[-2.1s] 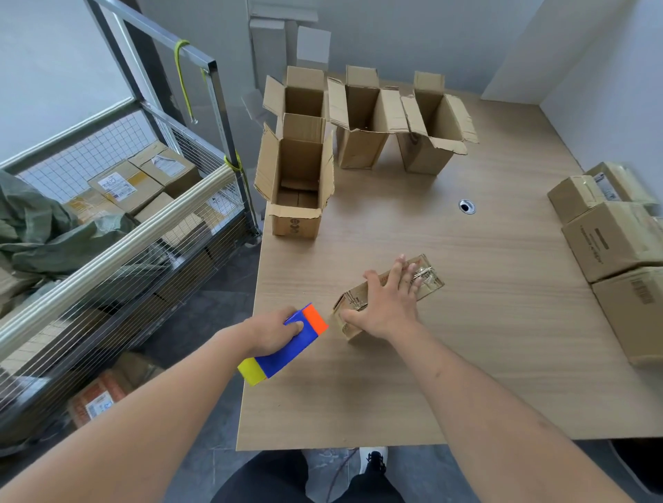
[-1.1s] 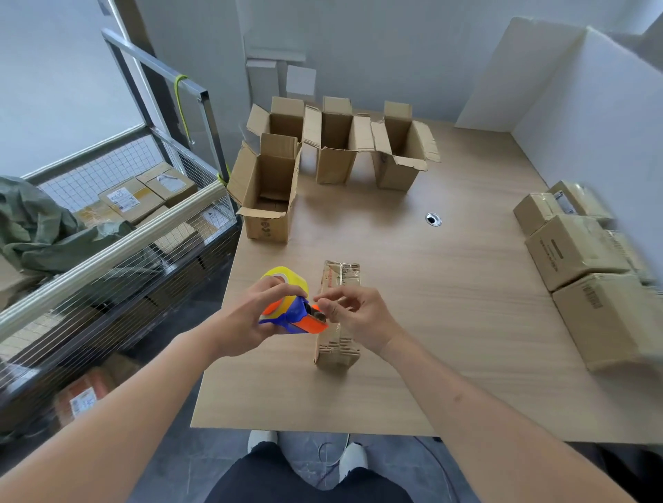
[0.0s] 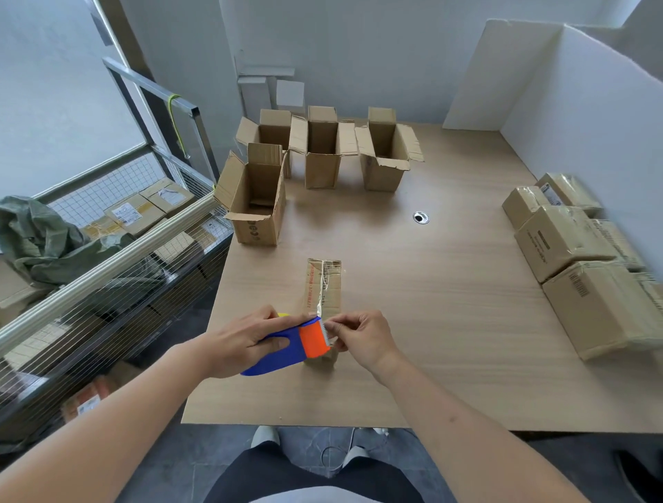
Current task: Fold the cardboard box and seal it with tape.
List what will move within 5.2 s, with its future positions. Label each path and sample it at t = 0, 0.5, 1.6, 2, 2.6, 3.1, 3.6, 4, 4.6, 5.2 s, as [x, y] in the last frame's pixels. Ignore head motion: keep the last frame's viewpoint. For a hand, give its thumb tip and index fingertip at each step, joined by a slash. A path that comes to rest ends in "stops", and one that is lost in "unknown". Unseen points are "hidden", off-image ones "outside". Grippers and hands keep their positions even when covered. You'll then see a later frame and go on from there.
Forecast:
blue and orange tape dispenser: [288, 347] [262, 355] [264, 351] [260, 356] [251, 356] [244, 358] [255, 318] [249, 300] [239, 300] [252, 315]
narrow taped cardboard box: [323, 306] [323, 306] [321, 301] [320, 301] [318, 302] [321, 301] [330, 298] [335, 305] [332, 288] [317, 291]
left hand: [287, 337]/[311, 310] [267, 341]/[289, 319] [270, 337]/[291, 317] [260, 348]/[283, 325] [262, 337]/[279, 321] [255, 336]/[270, 324] [258, 308]/[271, 281] [252, 296]/[260, 260] [240, 303]/[253, 266] [248, 323]/[266, 283]
right hand: [327, 326]/[325, 327] [354, 342]/[351, 342] [333, 342]/[312, 312] [330, 343]/[310, 312] [310, 343]/[306, 312] [294, 341]/[305, 316] [325, 319]/[330, 281] [335, 322]/[329, 298] [292, 316]/[311, 278] [314, 336]/[301, 293]

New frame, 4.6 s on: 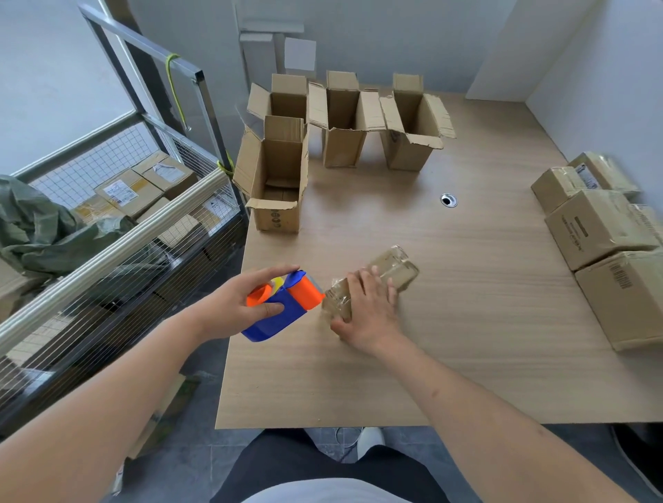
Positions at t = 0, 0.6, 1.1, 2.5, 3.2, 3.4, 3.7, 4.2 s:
blue and orange tape dispenser: [282, 306] [296, 321] [303, 320] [331, 356] [310, 342] stops
narrow taped cardboard box: [371, 284] [354, 288] [359, 287] stops
left hand: [282, 309]/[294, 267] [294, 332]/[311, 287] [294, 344]/[321, 306] [344, 349]/[367, 318] [328, 327]/[348, 306] [328, 323]/[346, 305] stops
right hand: [333, 318]/[350, 274] [357, 338]/[341, 292] [335, 319]/[335, 314] [380, 328]/[380, 324] [395, 318]/[394, 322] [390, 318]/[388, 319] [389, 315]/[397, 300] [376, 329]/[378, 322]

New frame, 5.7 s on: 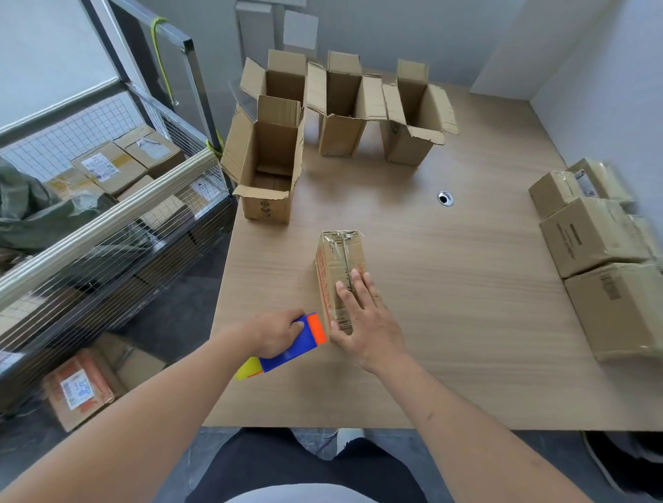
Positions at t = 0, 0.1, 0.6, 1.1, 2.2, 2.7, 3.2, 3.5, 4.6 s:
blue and orange tape dispenser: [287, 346] [268, 350] [266, 330] [268, 336] stops
narrow taped cardboard box: [341, 280] [342, 279] [341, 280] [346, 288] [356, 284] [363, 291] [362, 297] [366, 298] [389, 284]
left hand: [298, 322]/[301, 326] [282, 326]/[285, 326] [289, 347]/[295, 308] [331, 322]/[334, 299] [355, 339]/[355, 309] [358, 332]/[377, 308] [353, 306]/[365, 266] [356, 312]/[363, 271] [377, 337]/[373, 296]
right hand: [332, 320]/[342, 280] [332, 321]/[341, 279] [324, 336]/[345, 284] [342, 355]/[353, 275] [391, 328]/[388, 303] [382, 338]/[380, 303] [407, 330]/[393, 286] [393, 320]/[392, 292] [388, 309]/[400, 276]

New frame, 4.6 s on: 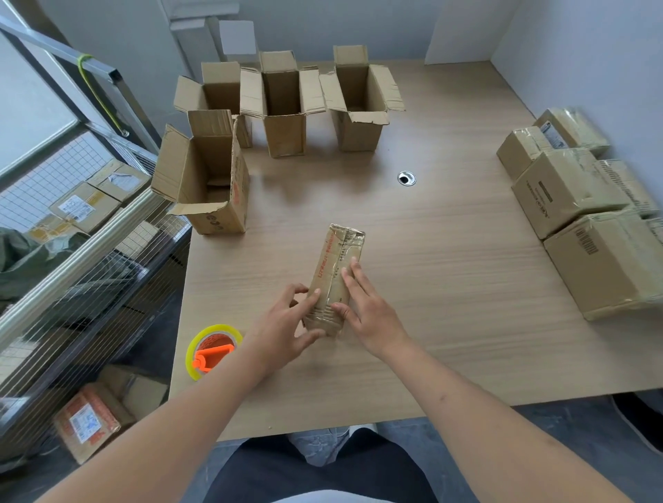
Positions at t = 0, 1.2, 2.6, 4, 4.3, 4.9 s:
narrow taped cardboard box: [335, 278] [336, 271] [330, 273] [580, 312] [642, 293] [588, 212]
left hand: [324, 335]/[318, 293] [344, 321]/[345, 305] [306, 295]/[316, 258] [569, 303]/[561, 265] [652, 296]/[642, 257] [586, 208]/[568, 189]
right hand: [334, 304]/[345, 268] [379, 309]/[378, 293] [330, 300]/[332, 251] [618, 356]/outside outside [624, 218]/[643, 175]

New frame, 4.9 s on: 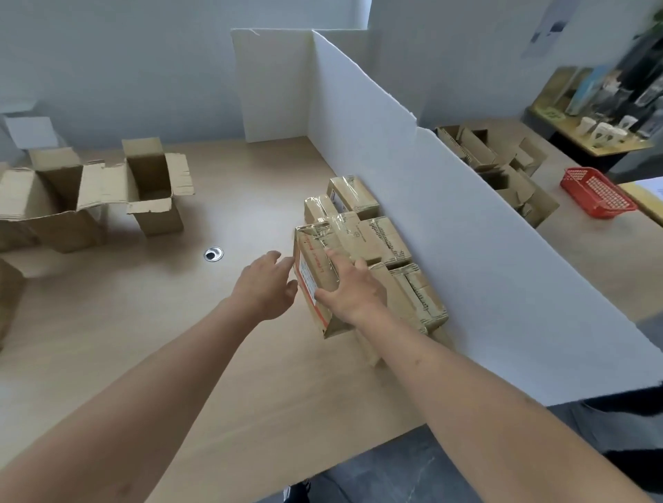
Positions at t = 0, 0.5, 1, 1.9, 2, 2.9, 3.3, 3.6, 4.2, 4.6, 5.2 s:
narrow taped cardboard box: [322, 277] [294, 223] [293, 213] stops
wider printed cardboard box: [9, 296] [9, 296] [9, 296] [9, 296] [9, 296] [9, 296] [9, 296] [9, 296] outside outside [67, 390]
left hand: [293, 281]/[287, 263] [273, 231]/[267, 221] [270, 240]/[264, 233] [254, 227]/[243, 218] [247, 239]/[235, 229] outside outside outside outside outside outside
right hand: [313, 289]/[328, 248] [283, 223]/[299, 201] [283, 217]/[296, 200] [267, 220]/[276, 209] [262, 228]/[271, 215] outside outside outside outside outside [59, 407]/[60, 413]

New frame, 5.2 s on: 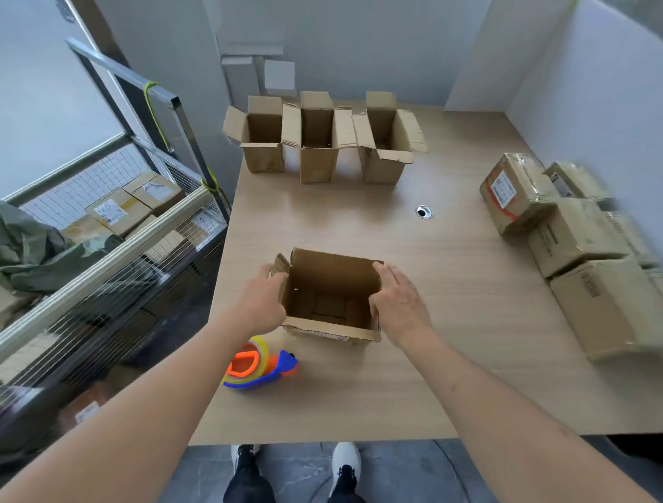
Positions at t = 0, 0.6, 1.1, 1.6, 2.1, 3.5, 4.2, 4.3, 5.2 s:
blue and orange tape dispenser: [257, 364] [257, 364] [257, 364] [255, 359] [244, 339] [312, 290] stops
wider printed cardboard box: [330, 296] [338, 304] [335, 307] [334, 305] [336, 305] [362, 310] [362, 310] [362, 310] [357, 306]
left hand: [274, 307]/[283, 280] [313, 323]/[309, 285] [304, 309]/[290, 289] [272, 386]/[265, 326] [251, 368]/[247, 305] [319, 319]/[337, 284] [327, 312]/[344, 280] stops
right hand: [377, 306]/[375, 311] [374, 301]/[368, 259] [350, 311]/[359, 304] [351, 313]/[353, 301] [352, 312]/[352, 298] [359, 293]/[348, 292] [393, 303]/[386, 303] [401, 310]/[396, 312] [384, 303]/[384, 297]

